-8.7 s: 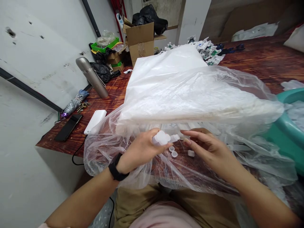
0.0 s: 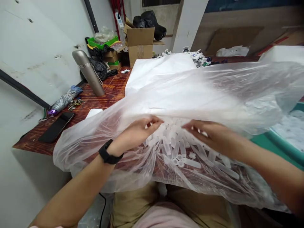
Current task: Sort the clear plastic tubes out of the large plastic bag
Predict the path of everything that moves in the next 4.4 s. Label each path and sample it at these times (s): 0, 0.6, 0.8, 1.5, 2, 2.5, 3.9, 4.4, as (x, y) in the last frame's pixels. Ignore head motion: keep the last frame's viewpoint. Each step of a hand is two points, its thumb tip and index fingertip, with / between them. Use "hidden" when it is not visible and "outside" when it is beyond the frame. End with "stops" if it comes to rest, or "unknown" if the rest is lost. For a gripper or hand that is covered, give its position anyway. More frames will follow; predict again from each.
large clear plastic bag: (185, 114) (199, 126) stops
clear plastic tube: hidden (172, 149) (186, 165) (194, 191) (195, 192) (195, 185) (186, 192) (186, 196)
small translucent cap: hidden hidden (203, 166) (204, 192) (207, 194) hidden hidden hidden
clear plastic tube: hidden hidden hidden hidden hidden hidden (195, 183) (193, 189)
left hand: (162, 123)/(164, 124) (173, 153)/(174, 146) (188, 171)/(186, 160) (202, 196)/(193, 187) (202, 198)/(193, 190) (194, 182)/(188, 181) (181, 182)/(190, 176) (186, 194)/(189, 185)
right hand: (192, 138)/(187, 134) (202, 156)/(191, 148) (204, 170)/(197, 161) (205, 202)/(194, 181) (210, 200)/(197, 182) (203, 187)/(194, 175) (204, 189)/(195, 176) (203, 192)/(193, 174)

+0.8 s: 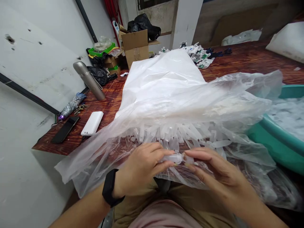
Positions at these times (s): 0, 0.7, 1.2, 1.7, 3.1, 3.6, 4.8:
clear plastic tube: (173, 158) (181, 182) (181, 183) (181, 177) (173, 184) (174, 188) hidden
small translucent cap: (189, 159) (191, 184) (190, 184) hidden hidden hidden hidden
clear plastic tube: hidden hidden hidden hidden (181, 175) (180, 181) hidden
left hand: (174, 163)/(174, 154) (186, 186)/(180, 180) (187, 189)/(181, 182) (179, 174)/(176, 173) (169, 175)/(178, 169) (175, 186)/(177, 178) (150, 130)/(153, 129)
right hand: (190, 163)/(183, 154) (192, 194)/(182, 174) (192, 190)/(182, 174) (188, 178)/(180, 167) (189, 180)/(180, 168) (188, 183)/(179, 166) (177, 157)/(170, 149)

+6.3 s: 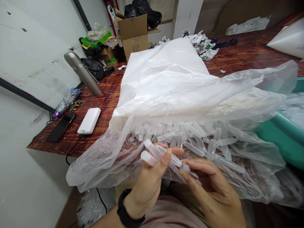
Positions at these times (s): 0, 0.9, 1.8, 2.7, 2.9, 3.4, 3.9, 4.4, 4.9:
bunch of clear plastic tubes: (151, 154) (148, 161) (168, 134) (169, 188) (167, 189) (156, 179) (167, 199) (168, 200) (167, 196)
clear plastic tube: hidden hidden hidden (179, 172) (180, 174) (174, 189) (182, 184) (181, 182) hidden
left hand: (169, 151)/(166, 149) (168, 158)/(162, 153) (167, 134)/(166, 134) (167, 174)/(173, 169) (167, 176)/(172, 170) (173, 194)/(167, 188) (174, 189)/(173, 180) (173, 188)/(175, 179) (168, 186)/(169, 184)
right hand: (185, 173)/(186, 166) (183, 171)/(181, 155) (175, 158)/(168, 153) (187, 180)/(177, 167) (186, 181)/(176, 169) (202, 206)/(182, 190) (194, 191)/(181, 180) (189, 191)/(178, 167) (181, 194)/(169, 176)

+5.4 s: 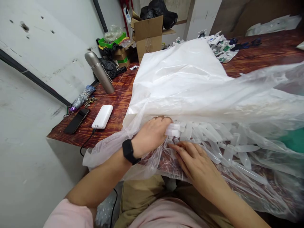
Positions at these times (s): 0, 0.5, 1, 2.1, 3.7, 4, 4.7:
bunch of clear plastic tubes: (173, 131) (172, 123) (179, 164) (187, 201) hidden hidden hidden
clear plastic tube: hidden hidden hidden hidden hidden (161, 139) (177, 156)
left hand: (161, 129)/(168, 126) (167, 124)/(168, 123) (194, 172)/(188, 165) (184, 181)/(188, 183) (165, 143)/(157, 137) (159, 140)/(157, 138) (178, 158)/(178, 153)
right hand: (179, 155)/(171, 146) (221, 145)/(212, 137) (217, 171)/(208, 160) (203, 195)/(188, 180) unknown

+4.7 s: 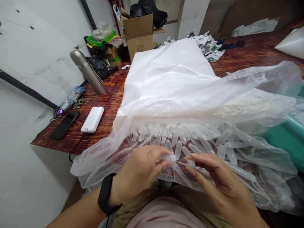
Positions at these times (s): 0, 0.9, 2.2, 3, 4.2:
clear plastic tube: (168, 158) (184, 178) (180, 130) (166, 154) (157, 178)
clear plastic tube: hidden hidden hidden (181, 155) (169, 170)
left hand: (169, 160)/(168, 155) (186, 180)/(184, 176) (185, 134)/(179, 130) (182, 158)/(182, 151) (165, 179)/(166, 172)
right hand: (191, 168)/(187, 157) (194, 180)/(184, 162) (196, 136)/(187, 127) (199, 148)/(194, 142) (171, 176)/(161, 162)

